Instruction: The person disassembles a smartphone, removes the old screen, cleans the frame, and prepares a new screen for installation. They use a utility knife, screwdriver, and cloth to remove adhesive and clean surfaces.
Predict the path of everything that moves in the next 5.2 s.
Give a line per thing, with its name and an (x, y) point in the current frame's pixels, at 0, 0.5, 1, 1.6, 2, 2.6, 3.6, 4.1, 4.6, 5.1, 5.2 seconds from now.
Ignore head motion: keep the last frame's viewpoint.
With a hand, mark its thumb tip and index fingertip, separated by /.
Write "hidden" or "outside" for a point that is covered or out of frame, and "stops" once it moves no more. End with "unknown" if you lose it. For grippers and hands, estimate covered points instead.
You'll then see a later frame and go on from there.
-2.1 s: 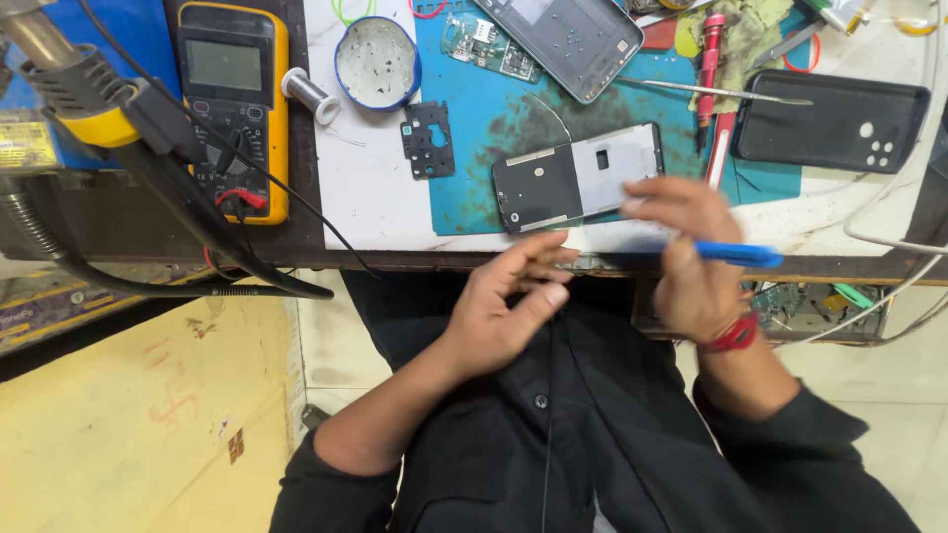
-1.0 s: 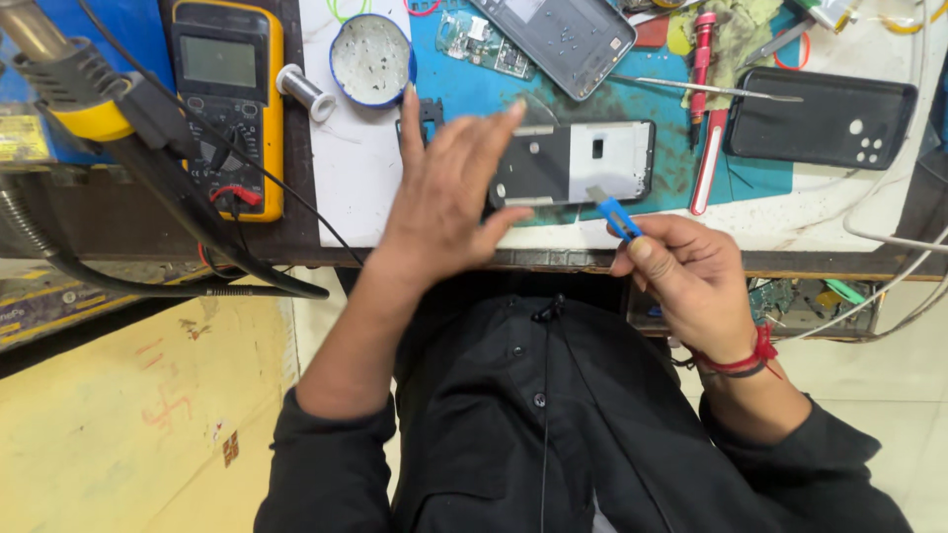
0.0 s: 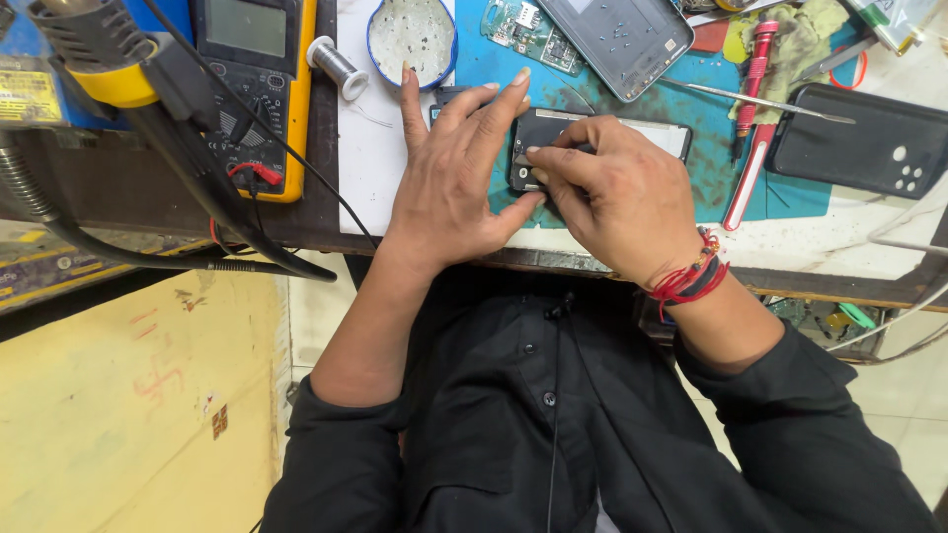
left hand: (539, 200)/(520, 70) (535, 201)/(514, 76) (534, 196)/(514, 76) (530, 198)/(517, 80) (532, 198)/(519, 88) (534, 195)/(523, 86) (536, 193)/(528, 87) stops
right hand: (545, 174)/(536, 156) (536, 175)/(534, 161) (541, 184)/(525, 165) (536, 190)/(521, 170) (537, 175)/(528, 157) (539, 170)/(535, 156) (546, 198)/(528, 179) (544, 170)/(535, 152) stops

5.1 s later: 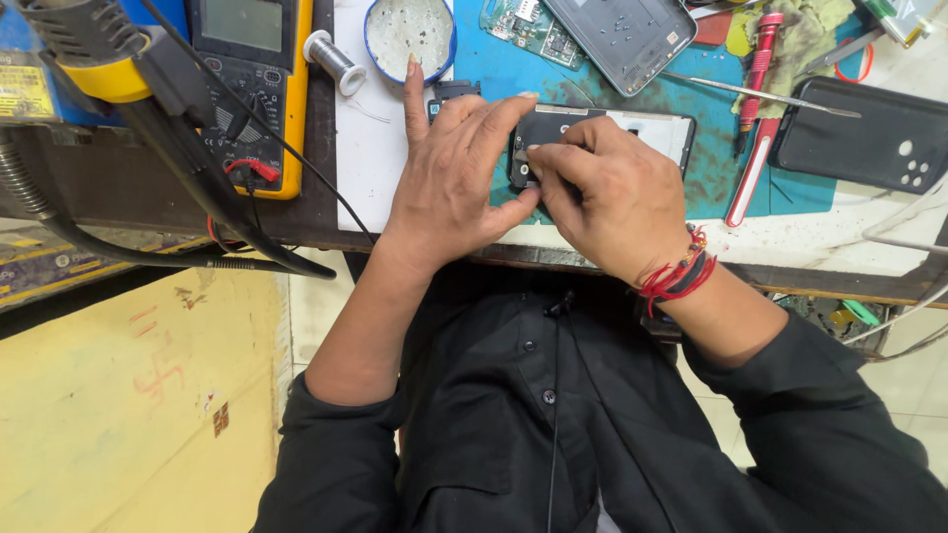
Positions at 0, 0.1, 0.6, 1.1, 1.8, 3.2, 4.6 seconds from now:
black and silver phone screen assembly: (601, 151) (602, 152) (601, 150) (602, 150) (604, 151) (605, 152) (601, 202)
left hand: (535, 191)/(527, 94) (536, 192)/(529, 92) (536, 191)/(529, 94) (535, 191)/(527, 97) (536, 194)/(529, 97) (535, 194)/(530, 100) (520, 186)/(487, 211)
right hand: (540, 170)/(536, 153) (542, 172)/(535, 154) (543, 173)/(536, 158) (541, 171)/(537, 154) (546, 190)/(532, 171) (548, 189)/(531, 172) (571, 246)/(614, 181)

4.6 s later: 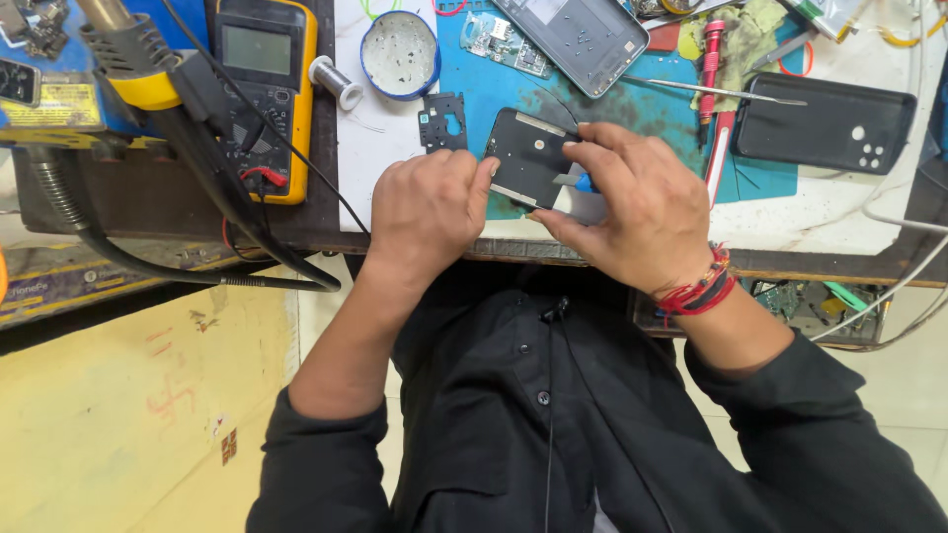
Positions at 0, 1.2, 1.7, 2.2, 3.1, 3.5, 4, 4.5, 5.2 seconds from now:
black and silver phone screen assembly: (566, 170) (568, 174) (566, 174) (553, 183) (556, 206) (559, 206) (544, 171) (538, 176) (540, 181)
blue utility knife: (587, 182) (595, 173) (640, 187) hidden hidden hidden (842, 101) stops
metal tweezers: (789, 46) (789, 46) (789, 46) (789, 46) hidden hidden hidden hidden (831, 49)
double-ended metal spudger: (714, 90) (714, 90) (714, 90) (714, 90) (703, 94) (702, 94) (701, 94) (691, 124) (691, 124)
red rubber band: (795, 58) (795, 58) (795, 58) hidden hidden hidden hidden hidden (843, 45)
left hand: (494, 163)/(466, 188) (478, 151)/(437, 167) (389, 187)/(348, 151) (607, 264)/(562, 166) (509, 264)/(527, 226) (558, 250)/(561, 192) (519, 203)/(549, 172) (541, 220)/(529, 169) (549, 224)/(524, 156)
right hand: (542, 213)/(572, 146) (533, 207)/(589, 153) (597, 189)/(630, 164) (792, 86)/(819, 71) (817, 25)/(851, 20) unknown

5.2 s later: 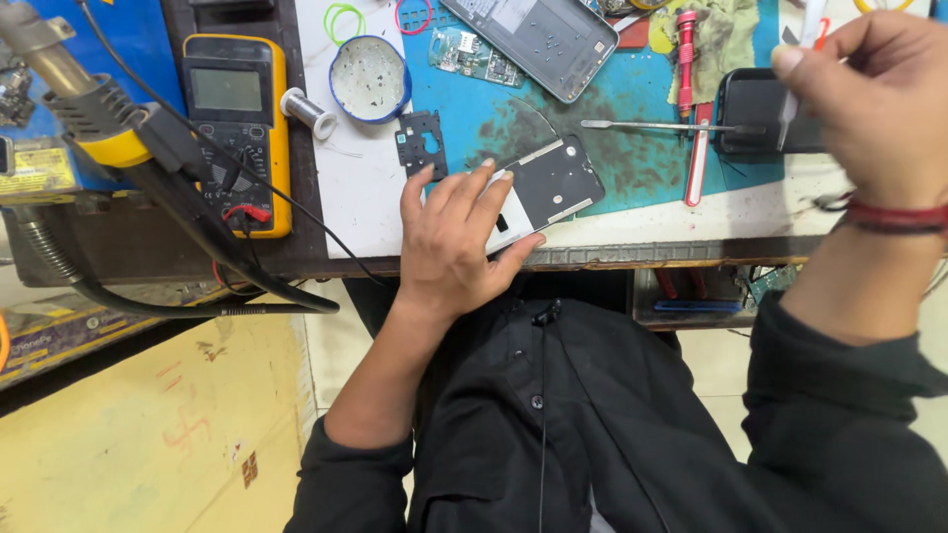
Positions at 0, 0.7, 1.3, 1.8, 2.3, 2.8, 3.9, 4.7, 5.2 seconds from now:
black and silver phone screen assembly: (524, 198) (531, 194) (533, 195) (529, 193) (528, 193) (527, 194) (522, 204) (541, 213) (548, 170)
metal tweezers: (809, 37) (778, 38) (675, 173) (640, 200) (627, 179) (625, 168) (602, 159) (721, 187) (684, 254)
red rubber band: (819, 34) (747, 47) (780, 59) stops
left hand: (537, 240)/(505, 176) (548, 240)/(511, 175) (550, 238)/(518, 177) (549, 233)/(520, 177) (548, 235)/(519, 177) (545, 232)/(519, 175) (540, 237)/(513, 186) (536, 255)/(552, 181) (582, 260)/(591, 216)
right hand: (787, 59)/(801, 74) (797, 40)/(793, 45) (627, 153)/(642, 133) (598, 171)/(600, 149) (586, 152)/(587, 134) (572, 151)/(574, 134) (537, 153)/(542, 150) (661, 157)/(668, 138) (626, 254)/(622, 233)

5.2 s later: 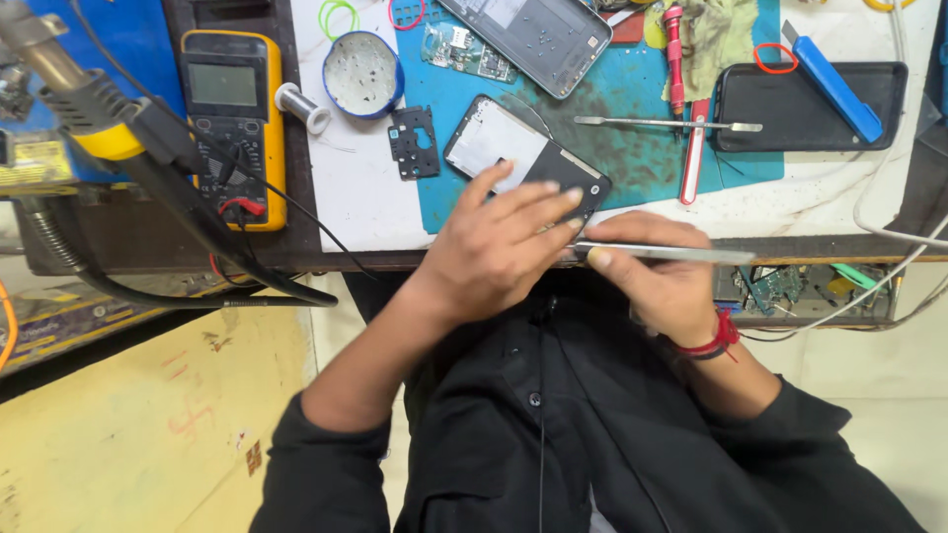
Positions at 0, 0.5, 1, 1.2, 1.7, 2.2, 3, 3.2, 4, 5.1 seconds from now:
black and silver phone screen assembly: (529, 166) (525, 163) (522, 160) (520, 159) (520, 160) (521, 161) (516, 153) stops
metal tweezers: (664, 252) (667, 228) (661, 237) (657, 234) (594, 177) (557, 147) (654, 220) (655, 220) (559, 146) (553, 132)
left hand: (563, 257)/(570, 212) (572, 250)/(551, 200) (582, 233)/(564, 177) (579, 231)/(563, 175) (576, 232)/(560, 177) (576, 234)/(560, 184) (574, 225)/(558, 169) (574, 226)/(558, 171) (571, 230)/(553, 181) (569, 223)/(551, 171)
right hand: (608, 251)/(606, 229) (632, 193)/(638, 168) (624, 202)/(621, 185) (621, 198)/(616, 183) (551, 152)/(542, 131) (515, 129)/(511, 111) (612, 187)/(608, 172) (612, 186)/(609, 174) (513, 125)/(512, 113) (505, 111)/(499, 99)

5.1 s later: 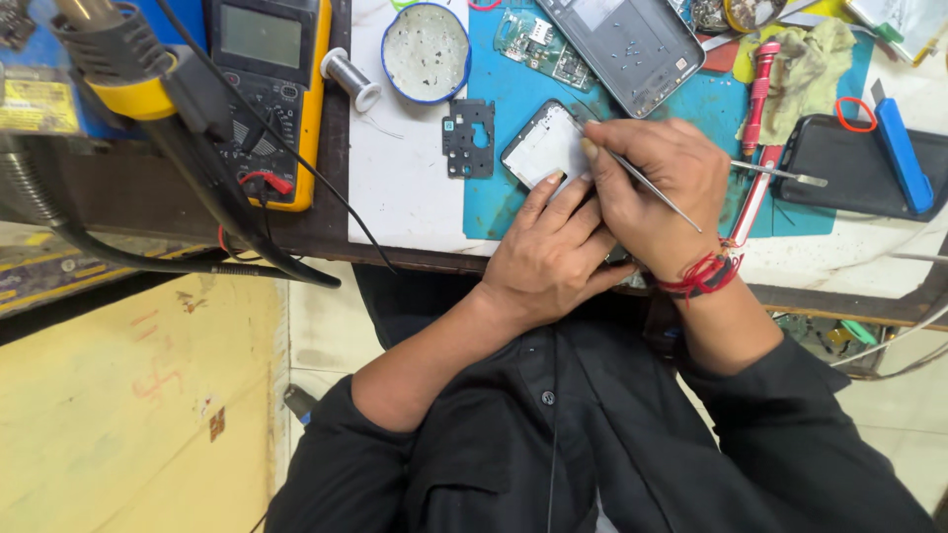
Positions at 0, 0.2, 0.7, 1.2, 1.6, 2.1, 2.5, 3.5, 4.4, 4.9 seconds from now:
black and silver phone screen assembly: (582, 181) (579, 183) (579, 183) (579, 184) (581, 185) (581, 184) (578, 186) (597, 205) (624, 201) (590, 204)
metal tweezers: (643, 178) (629, 148) (613, 162) (579, 187) (627, 153) (710, 266) (697, 247) (701, 320) (822, 339) (801, 330)
left hand: (630, 266)/(623, 210) (628, 270)/(621, 212) (622, 272)/(613, 220) (621, 273)/(611, 221) (624, 274)/(618, 215) (627, 270)/(622, 211) (628, 272)/(621, 212) (590, 302)/(588, 282) (657, 262)/(617, 133) (549, 200)/(568, 184)
right hand: (593, 144)/(592, 131) (576, 126)/(577, 115) (540, 143)/(540, 128) (542, 163)/(535, 150) (573, 126)/(572, 116) (658, 220)/(663, 211) (643, 204)/(648, 190) (648, 315)/(650, 298) (791, 313)/(784, 297) (759, 300)/(759, 283)

